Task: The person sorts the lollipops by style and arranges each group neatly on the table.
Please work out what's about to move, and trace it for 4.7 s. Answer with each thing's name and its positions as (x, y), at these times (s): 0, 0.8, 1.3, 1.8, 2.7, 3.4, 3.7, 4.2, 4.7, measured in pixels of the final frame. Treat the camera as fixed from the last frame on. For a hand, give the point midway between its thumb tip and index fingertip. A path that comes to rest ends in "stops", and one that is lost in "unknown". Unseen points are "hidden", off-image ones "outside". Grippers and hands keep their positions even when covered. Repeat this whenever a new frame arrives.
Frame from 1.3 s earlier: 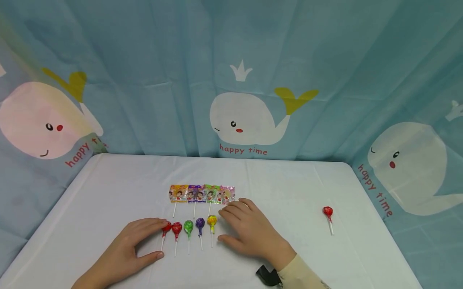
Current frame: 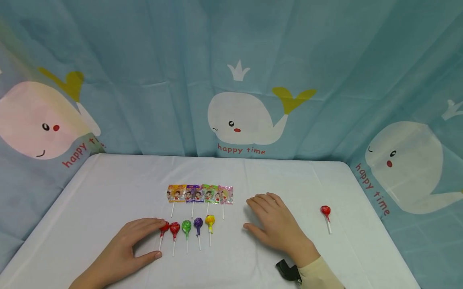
right hand: (241, 215) (264, 213) (278, 212) (294, 211) (314, 214) (323, 224) stops

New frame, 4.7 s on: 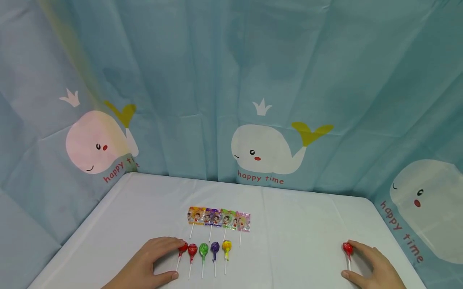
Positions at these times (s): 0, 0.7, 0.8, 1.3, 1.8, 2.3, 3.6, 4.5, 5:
red round lollipop: (348, 253) (342, 248) (341, 247) (328, 241) (316, 237) (314, 234) (290, 228) (270, 232) (253, 244)
right hand: (343, 258) (334, 256) (332, 255) (321, 250) (309, 245) (307, 243) (284, 236) (263, 241) (244, 252)

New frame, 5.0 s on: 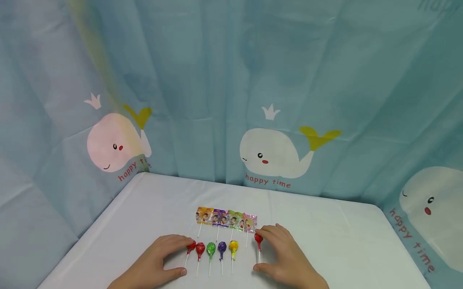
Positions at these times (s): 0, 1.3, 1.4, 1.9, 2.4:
red round lollipop: (259, 243) (247, 253) stops
right hand: (250, 252) (238, 264) stops

